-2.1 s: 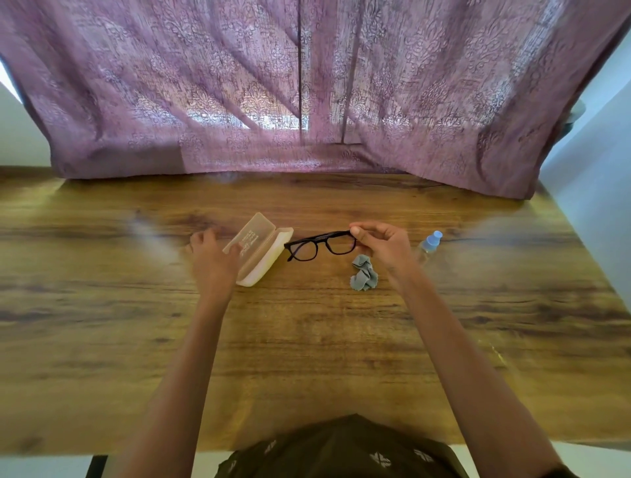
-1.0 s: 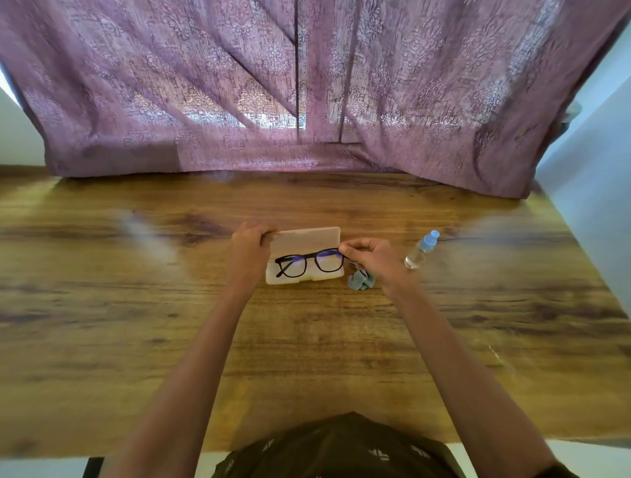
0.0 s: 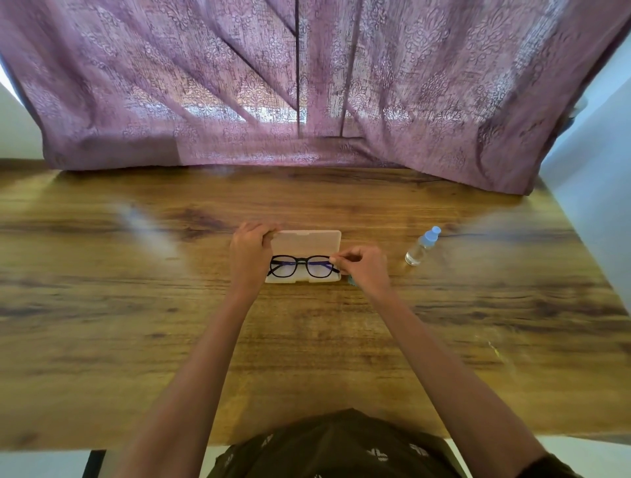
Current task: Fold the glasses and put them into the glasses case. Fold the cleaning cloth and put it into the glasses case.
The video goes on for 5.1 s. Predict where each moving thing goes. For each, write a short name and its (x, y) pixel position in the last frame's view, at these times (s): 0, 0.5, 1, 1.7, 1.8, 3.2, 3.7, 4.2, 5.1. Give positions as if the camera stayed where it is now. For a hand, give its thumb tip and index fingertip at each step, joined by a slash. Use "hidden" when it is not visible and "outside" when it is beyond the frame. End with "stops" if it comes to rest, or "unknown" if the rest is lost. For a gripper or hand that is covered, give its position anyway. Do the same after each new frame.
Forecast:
grey cleaning cloth: (351, 280) (351, 280) (361, 270) (355, 248) (356, 240) (345, 241) (348, 236) stops
left hand: (270, 231)/(277, 226) (269, 235)/(277, 224) (272, 229)/(273, 223) (352, 233)/(354, 236) (341, 227)/(349, 231) (331, 233)/(326, 202) (325, 225)/(338, 210) (323, 217)/(331, 211) (338, 218)/(343, 215)
right hand: (331, 260)/(334, 258) (341, 253)/(342, 250) (360, 259)/(369, 257) (350, 221)/(359, 216) (355, 217)/(362, 211) (349, 230)/(348, 228) (361, 229)/(346, 221) (361, 226)/(351, 216) (361, 214)/(352, 215)

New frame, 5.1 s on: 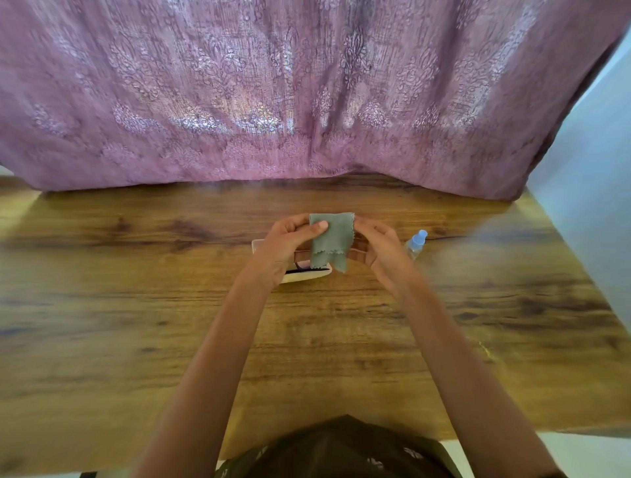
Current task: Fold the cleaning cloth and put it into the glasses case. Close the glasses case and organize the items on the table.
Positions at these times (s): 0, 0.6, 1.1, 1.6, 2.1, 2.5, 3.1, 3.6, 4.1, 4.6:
translucent plastic glasses case: (292, 260) (292, 260) (292, 260) (292, 260) (291, 259) (294, 261) (306, 263) (306, 263) stops
grey cleaning cloth: (331, 239) (331, 244) (327, 238) (319, 238) (323, 248) (325, 252) (290, 268) (304, 271) stops
left hand: (327, 225)/(331, 222) (324, 247)/(328, 231) (310, 230)/(318, 223) (308, 235)/(305, 217) (258, 245)/(248, 236) (259, 241)/(256, 243) (271, 243)/(271, 238) (272, 243)/(271, 237) (275, 243)/(274, 237) (293, 296)/(277, 246)
right hand: (350, 221)/(340, 221) (340, 234)/(337, 230) (346, 236)/(337, 232) (325, 238)/(319, 235) (325, 242)/(330, 235) (324, 244)/(330, 235) (295, 259)/(299, 253) (311, 264)/(320, 253) (335, 236)/(343, 226) (340, 239)/(336, 235)

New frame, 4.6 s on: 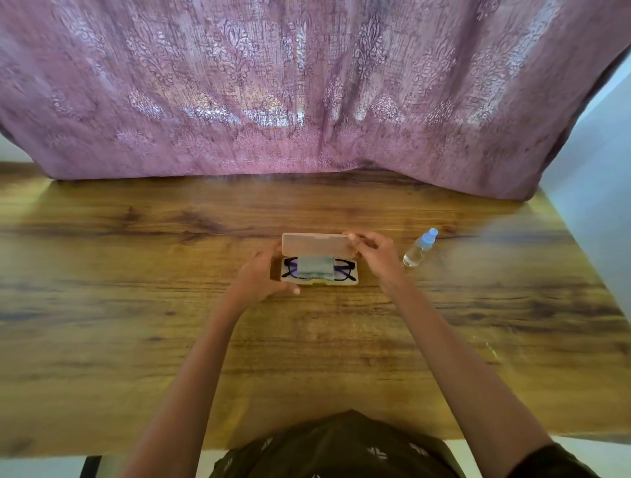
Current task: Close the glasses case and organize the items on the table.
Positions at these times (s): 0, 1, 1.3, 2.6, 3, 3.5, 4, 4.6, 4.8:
translucent plastic glasses case: (318, 259) (319, 262) (318, 261) (321, 260) (321, 256) (318, 216) (319, 223) stops
left hand: (300, 291)/(285, 240) (298, 280)/(281, 236) (297, 279)/(281, 235) (300, 266)/(295, 256) (304, 262)/(294, 243) (298, 233)/(290, 204) (300, 235)/(287, 209) stops
right hand: (349, 235)/(345, 231) (351, 265)/(348, 252) (350, 271)/(347, 256) (337, 269)/(352, 255) (338, 261)/(352, 246) (336, 229)/(350, 203) (336, 235)/(350, 213) (393, 219)/(408, 202) (400, 235)/(431, 213)

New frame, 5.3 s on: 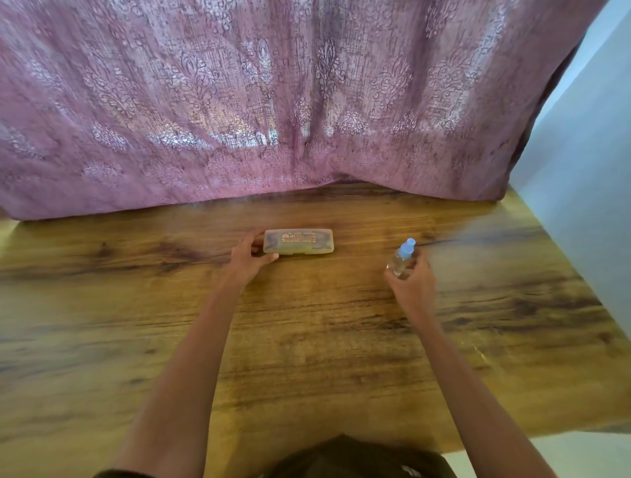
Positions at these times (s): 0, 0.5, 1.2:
small spray bottle with blue cap: (401, 257) (361, 232) (352, 232)
right hand: (385, 270)/(403, 255) (351, 245)/(361, 234) (341, 245)/(357, 230)

